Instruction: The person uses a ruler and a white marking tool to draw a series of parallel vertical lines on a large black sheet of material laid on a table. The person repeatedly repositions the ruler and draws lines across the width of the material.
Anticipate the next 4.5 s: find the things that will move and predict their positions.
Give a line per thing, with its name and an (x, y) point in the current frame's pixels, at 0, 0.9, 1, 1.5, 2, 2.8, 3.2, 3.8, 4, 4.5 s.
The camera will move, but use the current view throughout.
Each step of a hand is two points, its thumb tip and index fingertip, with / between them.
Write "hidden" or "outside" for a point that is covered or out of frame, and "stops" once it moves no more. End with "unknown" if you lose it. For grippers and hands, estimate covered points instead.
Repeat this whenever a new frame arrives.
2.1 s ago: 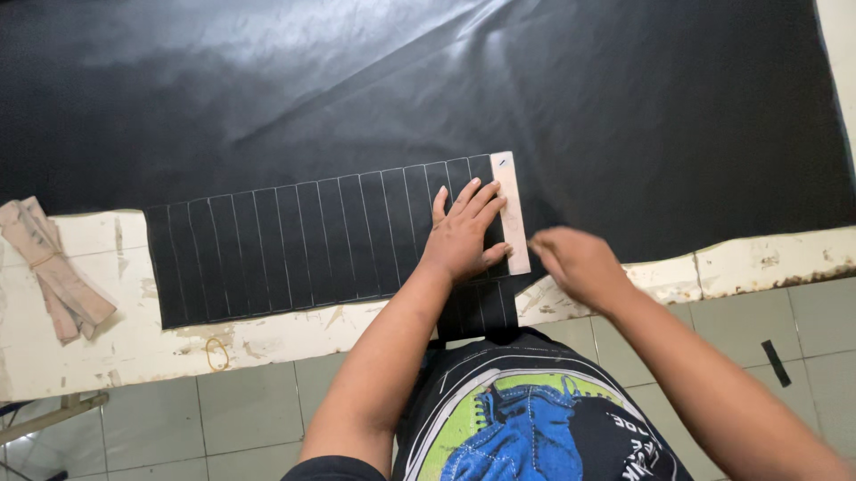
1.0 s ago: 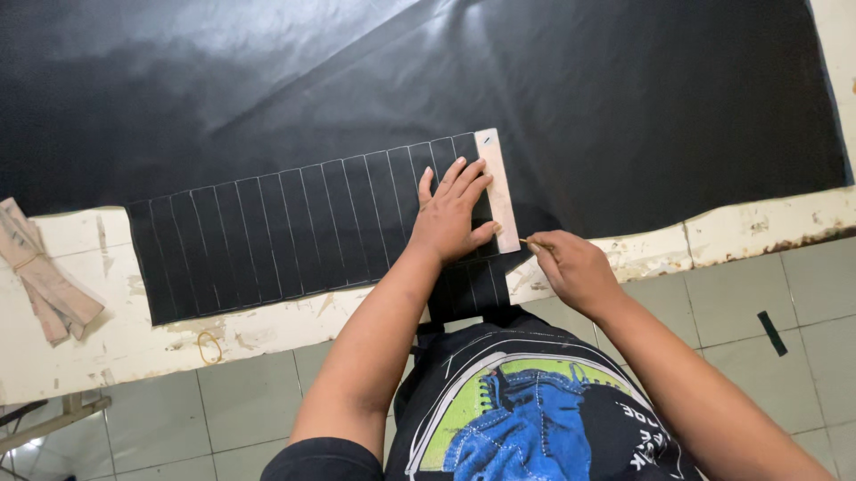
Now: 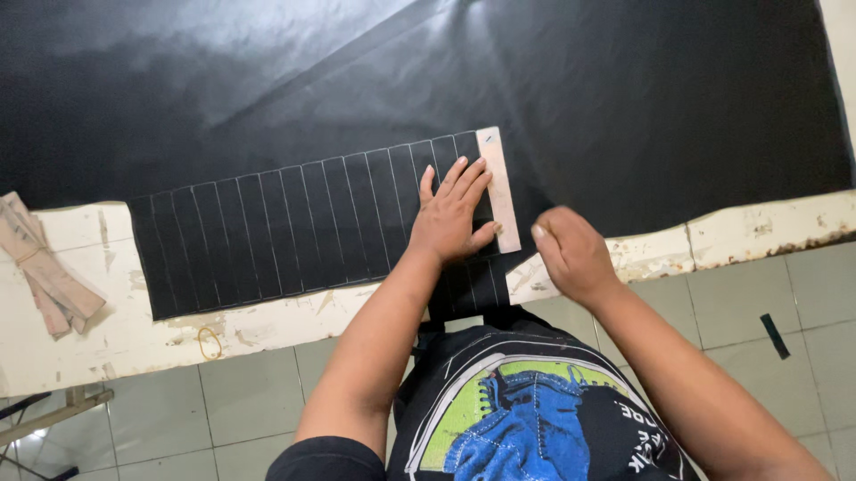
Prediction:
pale pink ruler strip: (499, 190) (488, 188) (488, 189) (487, 189) (488, 189) (543, 206) (536, 207) (516, 185) stops
thin gold marking pen: (547, 227) (551, 259) (551, 260) (549, 261) (563, 249) (554, 213) (550, 195) (538, 172) (539, 189) (541, 191)
left hand: (497, 226)/(487, 173) (499, 231)/(500, 191) (499, 232)/(499, 192) (497, 230)/(499, 192) (493, 222)/(487, 177) (475, 207)/(465, 163) (488, 220)/(481, 175) (510, 221)/(504, 170) stops
right hand: (534, 229)/(535, 228) (535, 262)/(536, 258) (533, 262)/(537, 260) (533, 263)/(536, 262) (547, 246)/(543, 252) (534, 219)/(550, 193) (527, 205)/(536, 198) (523, 192)/(530, 169) (533, 218)/(525, 173) (530, 221)/(522, 174)

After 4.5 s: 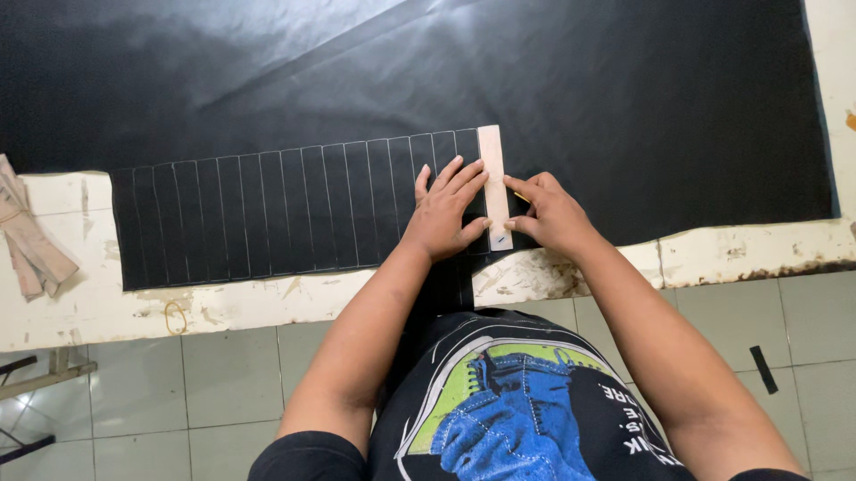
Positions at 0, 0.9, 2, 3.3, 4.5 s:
thin gold marking pen: (520, 196) (524, 196) (524, 197) (495, 120) (518, 202)
left hand: (487, 224)/(485, 174) (489, 224)/(489, 174) (492, 229)/(492, 177) (487, 217)/(501, 172) (493, 225)/(502, 173)
right hand: (507, 226)/(503, 179) (510, 227)/(506, 178) (511, 227)/(506, 179) (490, 105)/(487, 111) (522, 201)/(523, 197)

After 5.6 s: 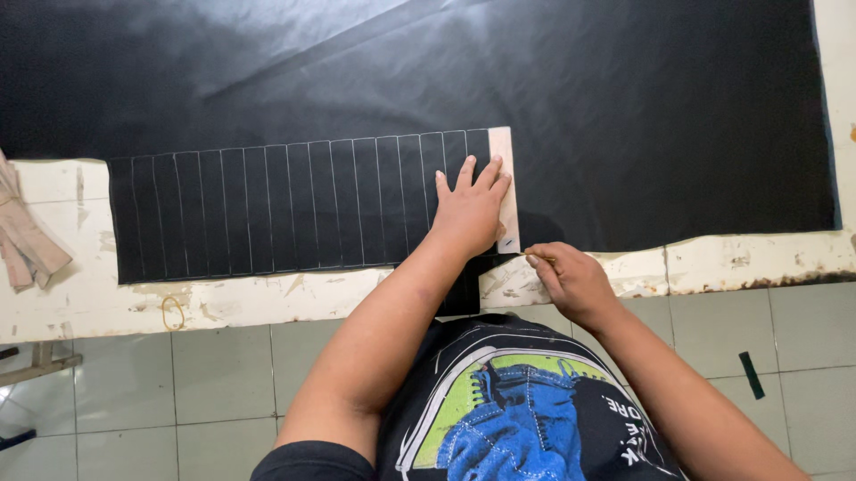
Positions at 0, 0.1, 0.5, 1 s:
thin gold marking pen: (527, 254) (517, 256) (518, 256) (557, 224)
right hand: (531, 261)/(530, 254) (525, 263)/(523, 255) (525, 264)/(521, 257) (547, 240)/(546, 213)

